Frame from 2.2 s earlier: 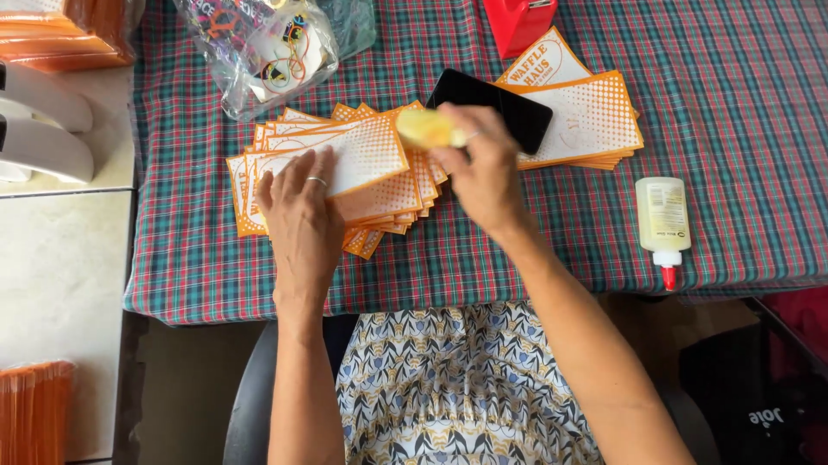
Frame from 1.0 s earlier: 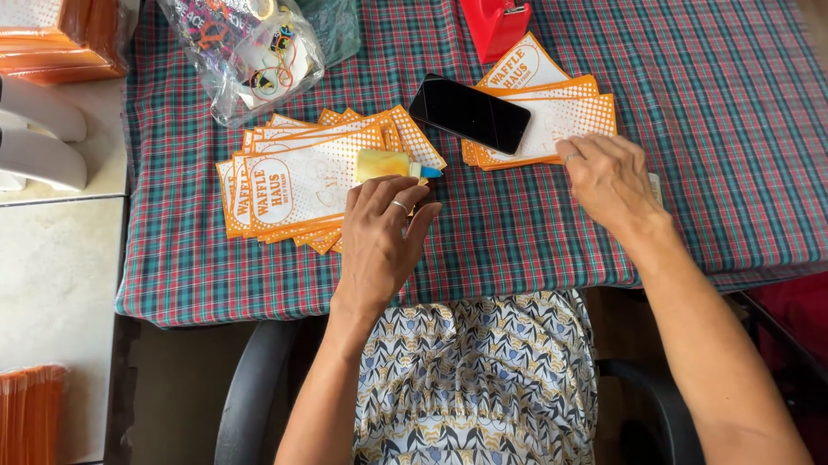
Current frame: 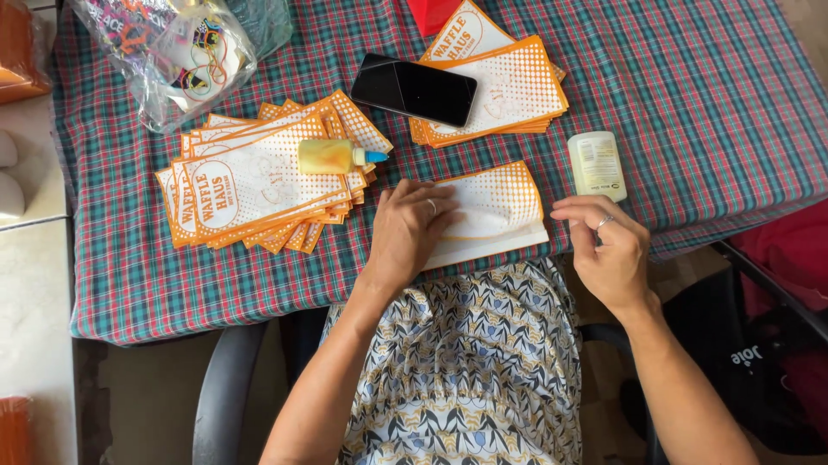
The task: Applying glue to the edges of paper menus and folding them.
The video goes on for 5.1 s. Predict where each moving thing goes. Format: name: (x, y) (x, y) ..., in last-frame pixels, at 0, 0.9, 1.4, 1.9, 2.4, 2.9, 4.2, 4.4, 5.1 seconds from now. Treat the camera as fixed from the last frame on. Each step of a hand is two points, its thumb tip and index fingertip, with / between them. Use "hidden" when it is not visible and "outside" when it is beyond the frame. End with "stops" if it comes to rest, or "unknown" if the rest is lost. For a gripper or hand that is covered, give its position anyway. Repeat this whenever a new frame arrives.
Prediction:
large glue bottle with red cap: (598, 171) (616, 163) (585, 153) (581, 144) (608, 204) (554, 227) (598, 169) stops
orange and white paper menu: (481, 214) (465, 210) (455, 185) (454, 186) (455, 184) (457, 199) (463, 214) stops
left hand: (459, 214)/(456, 205) (505, 225)/(486, 183) (499, 229)/(486, 175) (503, 235)/(486, 173) (506, 235)/(484, 172) (494, 186)/(499, 181) (420, 258)/(421, 256) (418, 259)/(419, 256) (438, 254)/(419, 256)
right hand: (573, 214)/(551, 212) (601, 173)/(611, 151) (562, 166)/(598, 134) (558, 153)/(591, 127) (596, 212)/(617, 189) (535, 237)/(564, 206) (530, 229)/(519, 232) (523, 240)/(510, 241) (520, 245)/(506, 182)

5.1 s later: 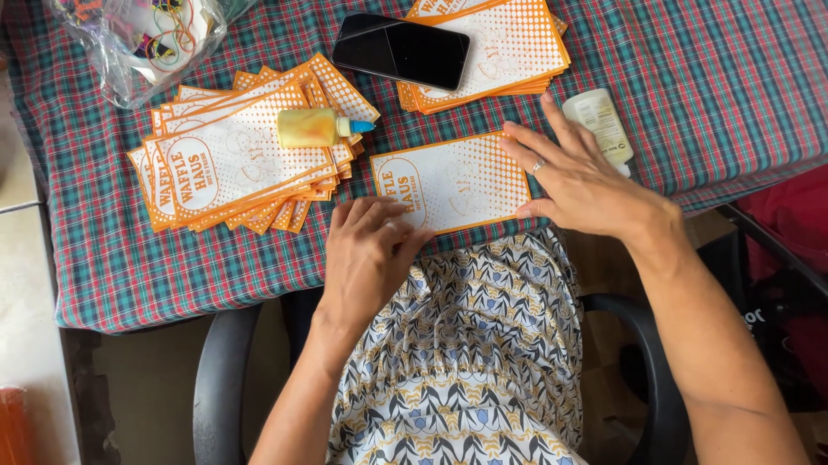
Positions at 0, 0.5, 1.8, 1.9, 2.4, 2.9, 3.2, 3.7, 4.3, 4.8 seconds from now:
small yellow glue bottle with blue cap: (316, 128) (316, 128) (47, 106) (147, 100) (280, 131) (300, 121) (272, 134) stops
orange and white paper menu: (450, 185) (453, 185) (258, 126) (269, 148) (294, 149) stops
orange and white paper menu: (494, 49) (494, 49) (494, 49) (494, 49) (488, 50) (525, 60) (482, 183) (482, 176) (472, 169) (460, 179)
left hand: (431, 228)/(412, 231) (406, 185)/(392, 157) (74, 123)/(12, 122) (154, 111)/(75, 89) (284, 136)/(259, 90) (338, 117)/(327, 85) (426, 146)/(433, 115) (491, 233)/(487, 219) (472, 198)/(455, 196) (514, 240)/(537, 225)
right hand: (517, 216)/(502, 149) (513, 218)/(499, 137) (273, 192)/(259, 127) (276, 219)/(268, 150) (516, 83)/(497, 71) (549, 63)/(547, 63) (507, 189)/(511, 181) (519, 205)/(505, 203) (576, 187)/(549, 205) (507, 204)/(496, 169)

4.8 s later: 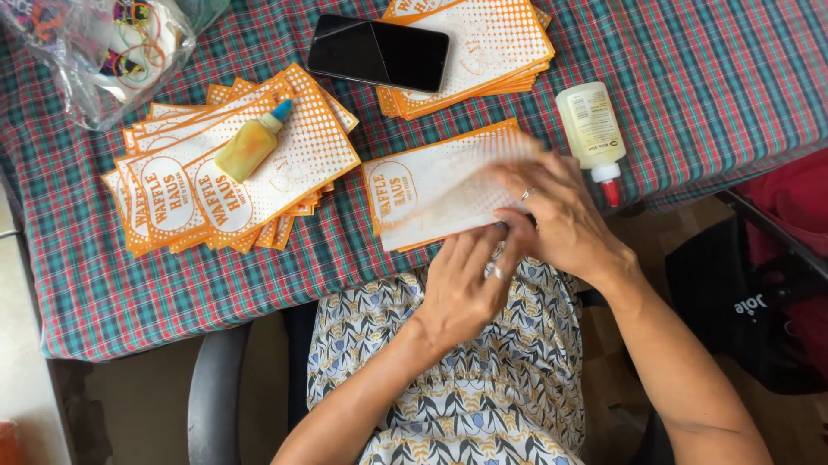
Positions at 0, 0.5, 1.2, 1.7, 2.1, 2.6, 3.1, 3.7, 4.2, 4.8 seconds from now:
large glue bottle with red cap: (590, 132) (589, 129) (591, 135) (592, 128) (623, 160) (543, 207) (475, 224) (620, 140) stops
orange and white paper menu: (446, 185) (451, 185) (441, 166) (444, 173) (445, 174) (442, 186) (440, 181) (446, 187) stops
left hand: (504, 247)/(525, 232) (485, 195)/(462, 180) (494, 188)/(469, 142) (495, 191)/(469, 140) (493, 190)/(468, 140) (481, 168)/(467, 184) (467, 154)/(469, 194) (442, 247)/(437, 241) (429, 240)/(429, 235) (473, 202)/(463, 187)
right hand: (496, 208)/(483, 173) (582, 155)/(591, 124) (567, 151)/(592, 122) (565, 141)/(592, 113) (602, 175)/(624, 149) (523, 222)/(542, 195) (456, 239)/(469, 205) (624, 133)/(667, 86) (511, 208)/(500, 205) (489, 204)/(486, 140)

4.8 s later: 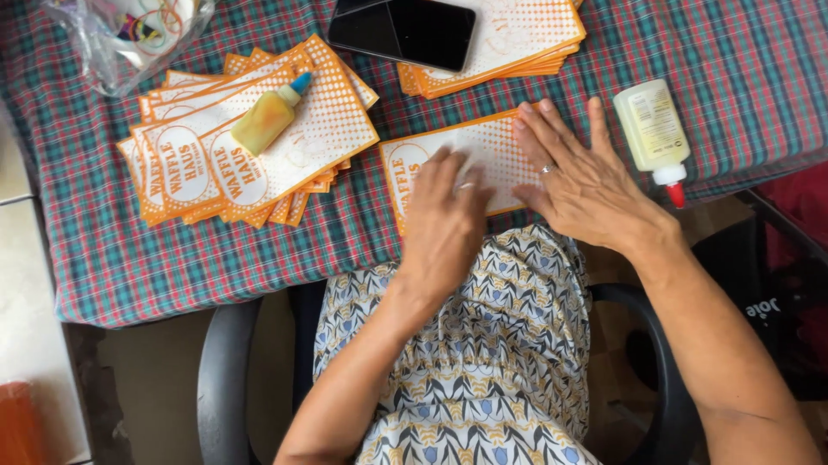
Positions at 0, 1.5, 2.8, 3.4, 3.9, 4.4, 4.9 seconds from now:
small yellow glue bottle with blue cap: (268, 120) (66, 84) (262, 123) stops
large glue bottle with red cap: (652, 130) (652, 130) (652, 130) (652, 130) (715, 110) (618, 115) (608, 85)
orange and white paper menu: (463, 169) (286, 124) (285, 134) stops
orange and white paper menu: (557, 156) (557, 156) (509, 156) (473, 166) (468, 165) (463, 157) (459, 151)
left hand: (494, 186)/(484, 170) (95, 114)/(40, 96) (481, 189)/(474, 189) (505, 213)/(518, 197) (516, 177)/(501, 130) (516, 178)/(491, 120) (517, 180)/(491, 122)
right hand: (510, 189)/(511, 122) (331, 170)/(297, 133) (627, 136)/(607, 131) (578, 165)/(545, 163) (669, 124)/(704, 106) (594, 127)/(633, 102) (584, 93)/(624, 71)

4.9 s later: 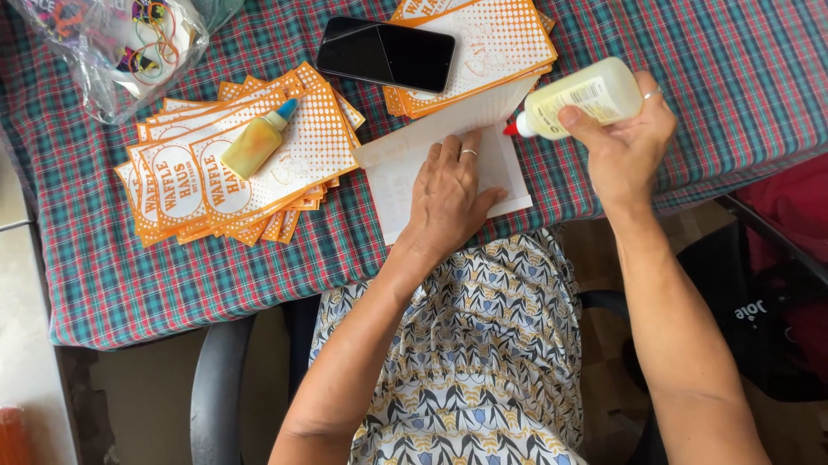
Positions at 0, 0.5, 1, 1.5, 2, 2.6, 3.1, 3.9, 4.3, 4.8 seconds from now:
large glue bottle with red cap: (580, 101) (631, 151) (546, 195) (472, 203) (618, 124) stops
orange and white paper menu: (445, 165) (444, 165) (445, 166) (439, 157) (445, 180) (439, 179) (442, 181) (445, 182) (445, 184) (445, 202)
left hand: (502, 191)/(474, 137) (501, 192)/(474, 135) (483, 154)/(474, 163) (470, 123)/(471, 177) (419, 233)/(414, 230) (399, 237)/(400, 235) (401, 241)/(401, 240) (494, 170)/(456, 132) (441, 225)/(363, 164) (389, 199)/(369, 182)
right hand: (558, 108)/(594, 87) (617, 162)/(651, 130) (521, 209)/(556, 182) (467, 217)/(485, 188) (614, 117)/(633, 94) (515, 201)/(504, 203) (514, 198)/(508, 183) (524, 207)/(498, 126) (528, 206)/(498, 126) (472, 250)/(437, 211)

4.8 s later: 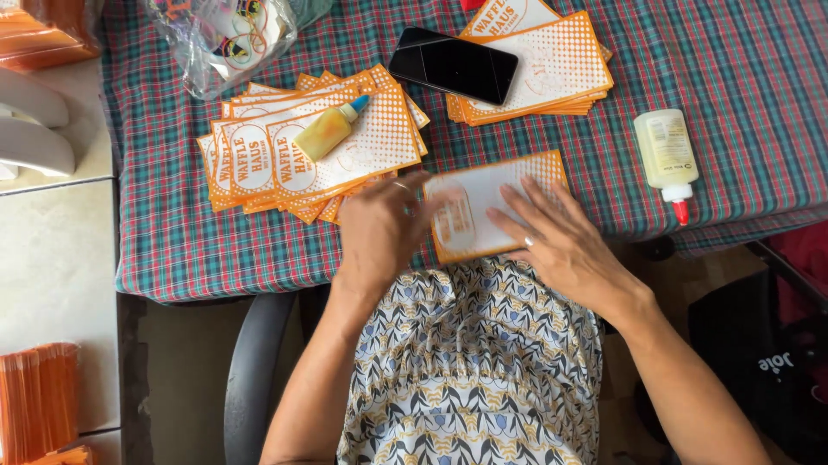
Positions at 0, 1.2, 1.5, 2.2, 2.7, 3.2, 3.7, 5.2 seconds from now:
small yellow glue bottle with blue cap: (329, 130) (301, 143) (317, 137) stops
large glue bottle with red cap: (666, 155) (666, 155) (666, 155) (666, 155) (666, 155) (666, 155) (666, 155) (629, 126)
orange and white paper menu: (498, 205) (346, 141) stops
orange and white paper menu: (537, 67) (538, 68) (548, 79) (512, 183) (515, 177) (512, 181) (514, 176) (496, 165)
left hand: (452, 194)/(432, 178) (382, 132)/(370, 103) (409, 144)/(405, 118) (507, 246)/(499, 210) (498, 206)/(493, 214) (511, 188)/(496, 187) (538, 227)/(540, 222) (548, 209)/(520, 150)
right hand: (515, 255)/(492, 212) (550, 113)/(537, 106) (565, 99)/(551, 101) (560, 215)/(544, 212) (621, 181)/(617, 165) (608, 183)/(579, 192) (561, 203)/(536, 202) (610, 134)/(644, 112)

